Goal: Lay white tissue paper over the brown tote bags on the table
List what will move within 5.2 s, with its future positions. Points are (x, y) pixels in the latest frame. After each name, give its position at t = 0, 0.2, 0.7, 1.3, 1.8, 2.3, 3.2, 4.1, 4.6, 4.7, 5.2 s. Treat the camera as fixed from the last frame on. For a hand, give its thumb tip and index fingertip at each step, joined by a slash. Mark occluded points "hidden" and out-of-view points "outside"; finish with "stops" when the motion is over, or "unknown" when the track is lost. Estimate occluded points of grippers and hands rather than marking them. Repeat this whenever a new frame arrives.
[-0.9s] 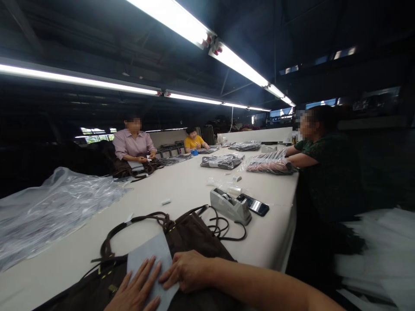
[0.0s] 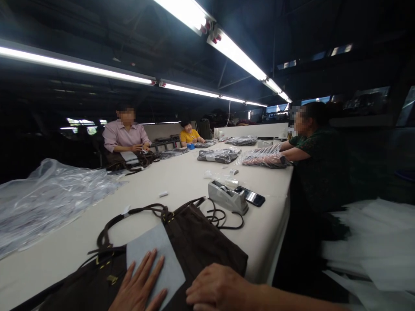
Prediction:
white tissue paper strip: (157, 263) (156, 264) (155, 270) (160, 294) (161, 290) (163, 287) (156, 289) (165, 282) (160, 291) (160, 296) (162, 302)
left hand: (161, 291)/(166, 260) (164, 292)/(165, 259) (167, 290)/(164, 259) (158, 297)/(160, 265) (134, 268)/(144, 264) (136, 263)/(133, 275) (138, 263)/(135, 269) (156, 277)/(154, 281) (142, 253)/(141, 269) (143, 254)/(143, 269) (139, 257)/(140, 271)
right hand: (192, 310)/(188, 308) outside outside (155, 268)/(164, 270) (151, 263)/(162, 260) (172, 240)/(171, 246) (169, 285)/(172, 280) (152, 197)/(158, 198) (172, 266)/(178, 268) (172, 272)/(178, 271) (174, 275)/(173, 262)

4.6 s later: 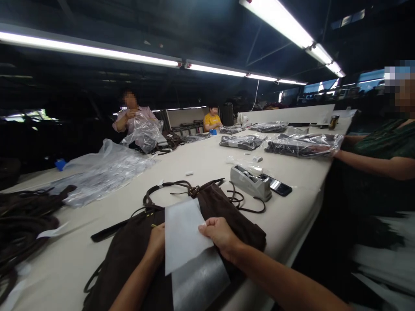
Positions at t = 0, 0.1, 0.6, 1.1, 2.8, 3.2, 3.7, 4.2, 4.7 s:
white tissue paper strip: (189, 246) (190, 250) (191, 255) (190, 256) hidden hidden hidden (188, 231) (195, 257)
piece of clear tape: hidden hidden hidden hidden hidden hidden (264, 174) (276, 193) (199, 253)
right hand: (199, 230)/(204, 233) (199, 235)/(204, 236) (201, 237)/(199, 228) (195, 249)/(190, 235) (254, 187)/(250, 187) (257, 178)/(260, 180) (268, 176)/(270, 180) (275, 193)/(276, 201) (198, 251)/(200, 251)

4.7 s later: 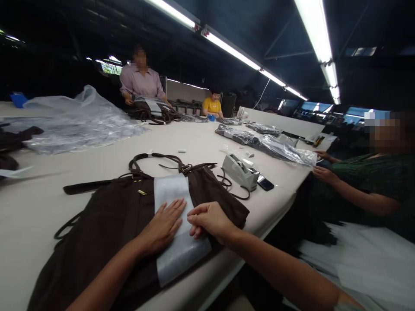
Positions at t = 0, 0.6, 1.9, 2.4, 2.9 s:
white tissue paper strip: (178, 225) (179, 225) hidden hidden (172, 205)
piece of clear tape: (187, 219) (187, 231) hidden hidden hidden
piece of clear tape: hidden hidden hidden (256, 169) (261, 186)
right hand: (186, 218)/(188, 218) (190, 231)/(196, 222) (248, 169)/(251, 173) (259, 170)/(262, 173) (262, 184)/(262, 190)

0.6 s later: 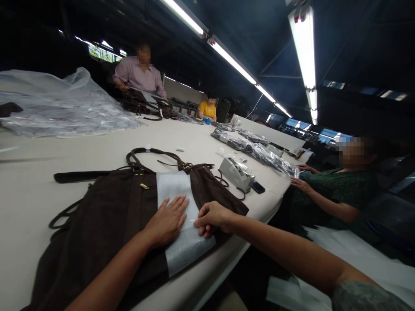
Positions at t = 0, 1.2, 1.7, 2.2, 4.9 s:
white tissue paper strip: (182, 220) hidden hidden (173, 201) hidden
piece of clear tape: hidden hidden (253, 173) (256, 189) hidden
right hand: (194, 226)/(200, 218) (245, 172)/(247, 176) (255, 174)/(258, 177) (257, 187)/(257, 193) (246, 172)/(249, 172)

